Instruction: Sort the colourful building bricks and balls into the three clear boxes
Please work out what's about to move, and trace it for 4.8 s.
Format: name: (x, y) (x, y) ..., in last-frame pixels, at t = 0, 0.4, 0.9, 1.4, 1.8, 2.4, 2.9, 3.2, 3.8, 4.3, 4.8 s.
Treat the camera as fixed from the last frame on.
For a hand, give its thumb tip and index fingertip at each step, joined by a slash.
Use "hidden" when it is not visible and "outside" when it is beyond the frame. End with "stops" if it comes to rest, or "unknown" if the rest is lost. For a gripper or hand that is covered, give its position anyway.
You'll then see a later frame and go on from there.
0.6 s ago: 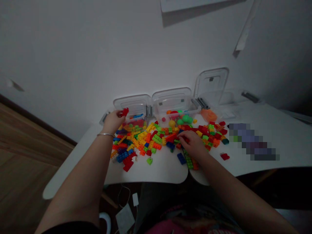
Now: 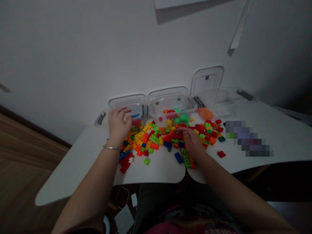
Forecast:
long red toy piece: hidden hidden hidden hidden hidden hidden (168, 135) (162, 134) (157, 132) (145, 131) (115, 116)
left hand: (131, 117)/(132, 112) (175, 146)/(177, 138) (169, 143)/(170, 140) (169, 142)/(174, 136) (169, 142)/(170, 138) (167, 140)/(166, 131) (164, 138)/(165, 132) (160, 137)/(160, 131) (155, 135)/(152, 128) (145, 133)/(140, 129) (116, 120)/(107, 117)
right hand: (183, 132)/(177, 131) (186, 130)/(182, 126) (188, 128)/(185, 126) (183, 132)/(183, 123) (186, 130)/(185, 123) (184, 129)/(184, 123) (180, 134)/(177, 131) (184, 133)/(183, 128) (173, 136)/(171, 132) (172, 136)/(171, 136) (172, 136)/(171, 136)

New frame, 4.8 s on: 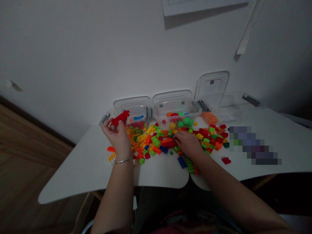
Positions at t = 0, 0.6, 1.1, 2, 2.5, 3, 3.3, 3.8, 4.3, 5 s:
long red toy piece: (120, 118) (127, 117) (132, 119) hidden hidden hidden hidden hidden hidden hidden
left hand: (121, 122)/(113, 118) (128, 117)/(125, 114) (126, 116)/(125, 112) (173, 147)/(178, 138) (175, 149)/(179, 143) (175, 149)/(180, 142) (172, 145)/(174, 136) (172, 145)/(174, 140) (174, 147)/(179, 140) (169, 144)/(171, 140)
right hand: (176, 139)/(174, 140) (175, 140)/(174, 139) (175, 140)/(174, 138) (190, 132)/(186, 129) (192, 144)/(192, 138) (188, 139)/(187, 137) (175, 143)/(173, 140) (197, 136)/(195, 132) (197, 135)/(196, 131) (183, 137)/(182, 132)

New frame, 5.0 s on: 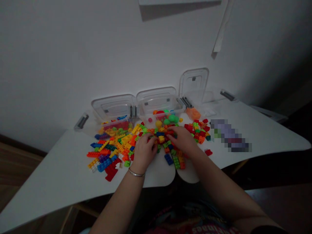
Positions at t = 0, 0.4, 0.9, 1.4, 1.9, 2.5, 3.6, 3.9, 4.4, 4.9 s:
small blue ball: hidden hidden (177, 135) (164, 140) (158, 140) (154, 106) (152, 126) stops
left hand: (155, 143)/(157, 139) (155, 143)/(158, 139) (154, 143)/(158, 140) (161, 146)/(162, 136) (156, 144)/(157, 136) (154, 143)/(157, 140) (156, 144)/(159, 141) (157, 143)/(159, 141) (159, 147)/(165, 140) (157, 146)/(162, 145)
right hand: (169, 135)/(168, 130) (180, 136)/(180, 134) (180, 133)/(179, 133) (167, 139)/(166, 139) (160, 143)/(159, 136) (156, 108)/(155, 103) (186, 130)/(183, 129) (182, 134)/(180, 133) (180, 140)/(180, 135) (181, 137)/(182, 136)

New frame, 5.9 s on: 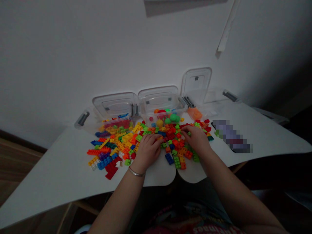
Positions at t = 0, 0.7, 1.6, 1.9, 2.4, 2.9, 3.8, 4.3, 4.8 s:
small lime green piece: hidden (159, 141) (100, 107) hidden hidden hidden hidden hidden hidden
left hand: (159, 145)/(164, 141) (158, 144)/(159, 141) (102, 108)/(100, 104) (111, 115)/(110, 115) (122, 119)/(123, 115) (152, 139)/(155, 136) stops
right hand: (182, 132)/(181, 132) (168, 143)/(164, 140) (185, 136)/(183, 137) (185, 136)/(184, 137) (184, 138)/(182, 137) (181, 139)/(181, 140) (178, 140)/(181, 140) (181, 140)/(181, 139) (181, 139)/(180, 136)

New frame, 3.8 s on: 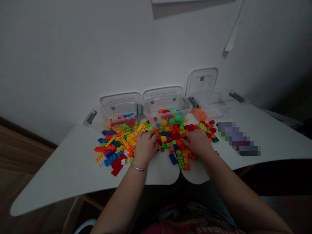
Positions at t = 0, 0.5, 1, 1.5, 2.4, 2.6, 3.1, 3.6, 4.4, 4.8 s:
tiny yellow ball: hidden hidden hidden (175, 139) (166, 138) (150, 121) (150, 108) hidden hidden hidden
left hand: (156, 140)/(159, 136) (156, 140)/(160, 137) (156, 140)/(160, 136) (168, 141)/(170, 137) (168, 139)/(165, 137) (154, 124)/(151, 122) (151, 110)/(152, 108) (153, 114)/(155, 111) (167, 139)/(170, 139) (172, 141)/(175, 134)
right hand: (182, 140)/(185, 140) (185, 140)/(185, 140) (185, 139)/(184, 136) (175, 139)/(174, 138) (178, 140)/(176, 139) (185, 138)/(183, 137) (186, 138)/(185, 138) (184, 140)/(182, 139) (184, 140)/(184, 138) (177, 140)/(176, 138)

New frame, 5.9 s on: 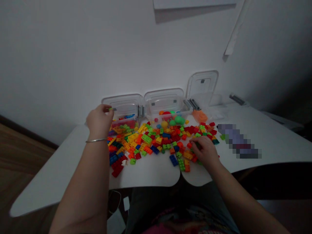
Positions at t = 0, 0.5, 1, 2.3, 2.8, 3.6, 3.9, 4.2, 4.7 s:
curved yellow piece: hidden hidden hidden (188, 129) (184, 131) (145, 129) (113, 112) (117, 114) hidden
left hand: (113, 111)/(112, 109) (116, 116)/(118, 120) (150, 132)/(151, 128) (160, 142)/(163, 136) (165, 142)/(167, 134) (144, 133)/(142, 130) (115, 116)/(106, 111) (117, 115)/(113, 109) (119, 117)/(121, 114)
right hand: (192, 142)/(189, 142) (192, 142)/(190, 142) (189, 138)/(190, 136) (189, 134)/(189, 136) (187, 132)/(188, 134) (189, 143)/(186, 142) stops

